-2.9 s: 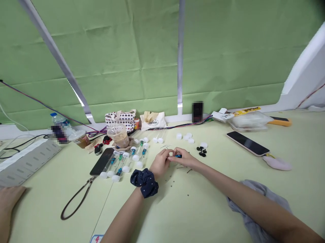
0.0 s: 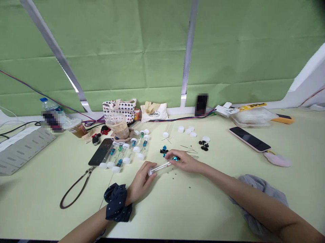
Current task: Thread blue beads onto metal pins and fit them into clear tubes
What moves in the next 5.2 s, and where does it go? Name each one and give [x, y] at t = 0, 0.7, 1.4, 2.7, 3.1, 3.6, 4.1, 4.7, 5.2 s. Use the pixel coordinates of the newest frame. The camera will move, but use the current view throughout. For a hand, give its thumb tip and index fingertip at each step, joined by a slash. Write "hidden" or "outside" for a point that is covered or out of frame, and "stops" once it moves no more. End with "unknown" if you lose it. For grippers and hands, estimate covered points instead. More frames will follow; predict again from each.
blue bead assembly on pins: [175, 159] [167, 153] [166, 153] [163, 150] [163, 150] [165, 154] [165, 158] [165, 160] [167, 158]
clear tube with white base: [161, 168] [157, 161] [155, 160] [154, 158] [154, 159] [156, 161] [159, 167] [158, 169] [158, 170]
white tube cap: hidden hidden hidden hidden [177, 140] [171, 151] [170, 154] [169, 155] [167, 156]
left hand: [155, 173]/[158, 166] [151, 169]/[152, 163] [150, 167]/[150, 161] [150, 166]/[150, 160] [149, 166]/[151, 161] [151, 169]/[153, 165] [154, 177]/[155, 166] [155, 180]/[156, 166] [154, 180]/[156, 167]
right hand: [171, 161]/[166, 160] [176, 145]/[172, 139] [177, 144]/[176, 145] [192, 137]/[193, 132] [176, 145]/[174, 139] [168, 157]/[164, 152] [166, 151]/[166, 155] [165, 154]/[165, 158] [161, 160]/[163, 158]

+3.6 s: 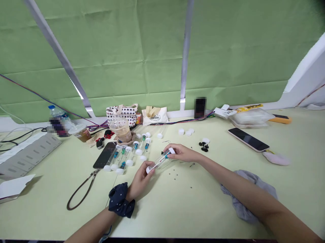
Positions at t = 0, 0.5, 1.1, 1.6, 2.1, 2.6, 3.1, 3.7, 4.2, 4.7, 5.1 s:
blue bead assembly on pins: [166, 155] [167, 159] [167, 161] [168, 159] [165, 156] [154, 140] stops
clear tube with white base: [158, 163] [160, 168] [160, 171] [160, 171] [161, 163] [155, 145] stops
white tube cap: [172, 151] [171, 154] [170, 155] [169, 156] [166, 149] [155, 136] stops
left hand: [154, 169]/[155, 166] [157, 177]/[157, 166] [157, 180]/[158, 167] [157, 180]/[158, 168] [156, 177]/[161, 166] [158, 156]/[159, 149] [161, 137]/[160, 132] [164, 153]/[166, 152] [163, 154]/[165, 153] [164, 154]/[166, 152] [170, 152]/[170, 148]
right hand: [169, 157]/[165, 153] [167, 152]/[168, 156] [166, 154]/[167, 158] [163, 160]/[164, 158] [166, 150]/[164, 146] [184, 133]/[183, 135] [171, 161]/[166, 151] [187, 155]/[185, 154] [190, 151]/[187, 150] [193, 157]/[188, 158] [188, 154]/[186, 155]

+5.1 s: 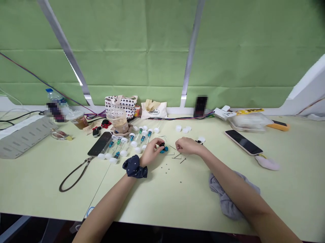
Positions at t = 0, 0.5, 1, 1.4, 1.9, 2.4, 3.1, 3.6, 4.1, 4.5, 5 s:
black bead: [162, 144] [164, 146] [165, 147] [164, 147] [166, 148] [167, 150] [159, 142] stops
thin metal pin: [173, 148] [171, 141] [173, 143] [170, 143] [168, 144] [167, 144] [157, 135] stops
small metal tool: hidden hidden hidden hidden hidden hidden hidden [168, 152] [171, 169] [174, 170] [183, 182]
left hand: [164, 147]/[165, 143] [166, 149]/[166, 145] [167, 149]/[167, 146] [166, 149]/[167, 146] [168, 151]/[168, 147] [169, 152]/[172, 149] [158, 140]/[160, 137] stops
right hand: [182, 150]/[180, 151] [174, 144]/[175, 144] [173, 140]/[173, 143] [173, 137]/[173, 142] [171, 141]/[172, 145] [169, 142]/[171, 146] [170, 156]/[170, 156] [172, 156]/[169, 157] [178, 168]/[171, 171] [179, 169]/[172, 171] [190, 183]/[180, 183]

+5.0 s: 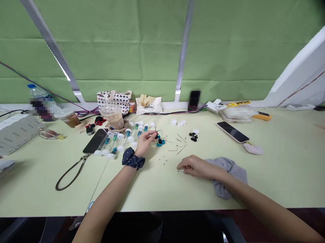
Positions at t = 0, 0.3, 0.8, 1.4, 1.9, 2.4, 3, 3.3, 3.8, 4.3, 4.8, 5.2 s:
small metal tool: [181, 170] [180, 171] [179, 170] [179, 169] [179, 167] [164, 133] [163, 133] [163, 134] [163, 134] [163, 135] [163, 136] hidden
left hand: [156, 134]/[158, 133] [156, 135]/[158, 133] [157, 135]/[158, 133] [157, 135]/[158, 133] [156, 135]/[158, 132] [156, 136]/[158, 131] [157, 137]/[157, 133] [158, 138]/[157, 134] [160, 139]/[159, 134] [159, 138]/[159, 134] [160, 139]/[159, 135] [161, 140]/[159, 137]
right hand: [186, 171]/[178, 172] [184, 172]/[177, 173] [182, 171]/[177, 173] [181, 170]/[177, 173] [180, 167]/[177, 171] [163, 133]/[158, 132] [163, 133]/[159, 133] [163, 135]/[159, 134] [164, 135]/[159, 134] [164, 135]/[159, 134] [164, 135]/[159, 136] [163, 136]/[163, 138]

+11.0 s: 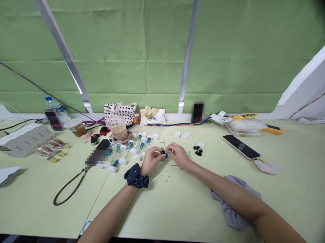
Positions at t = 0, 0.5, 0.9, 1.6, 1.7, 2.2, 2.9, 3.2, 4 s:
black bead: [163, 152] [161, 150] [161, 150] [157, 145] [157, 146] [159, 148] stops
thin metal pin: [164, 145] [162, 144] [163, 145] [154, 141] [154, 141] hidden hidden hidden hidden
left hand: [166, 155]/[163, 152] [164, 154]/[162, 151] [163, 153]/[162, 150] [159, 149]/[158, 145] [159, 149]/[158, 145] [158, 148]/[158, 147] [160, 150]/[162, 148] [159, 149]/[161, 147] [160, 152]/[160, 147]
right hand: [166, 150]/[167, 153] [168, 148]/[169, 150] [167, 150]/[168, 153] [168, 159]/[170, 160] [174, 152]/[175, 153] [193, 147]/[190, 147] [167, 156]/[162, 159] [167, 153]/[163, 155] [166, 154]/[166, 150]

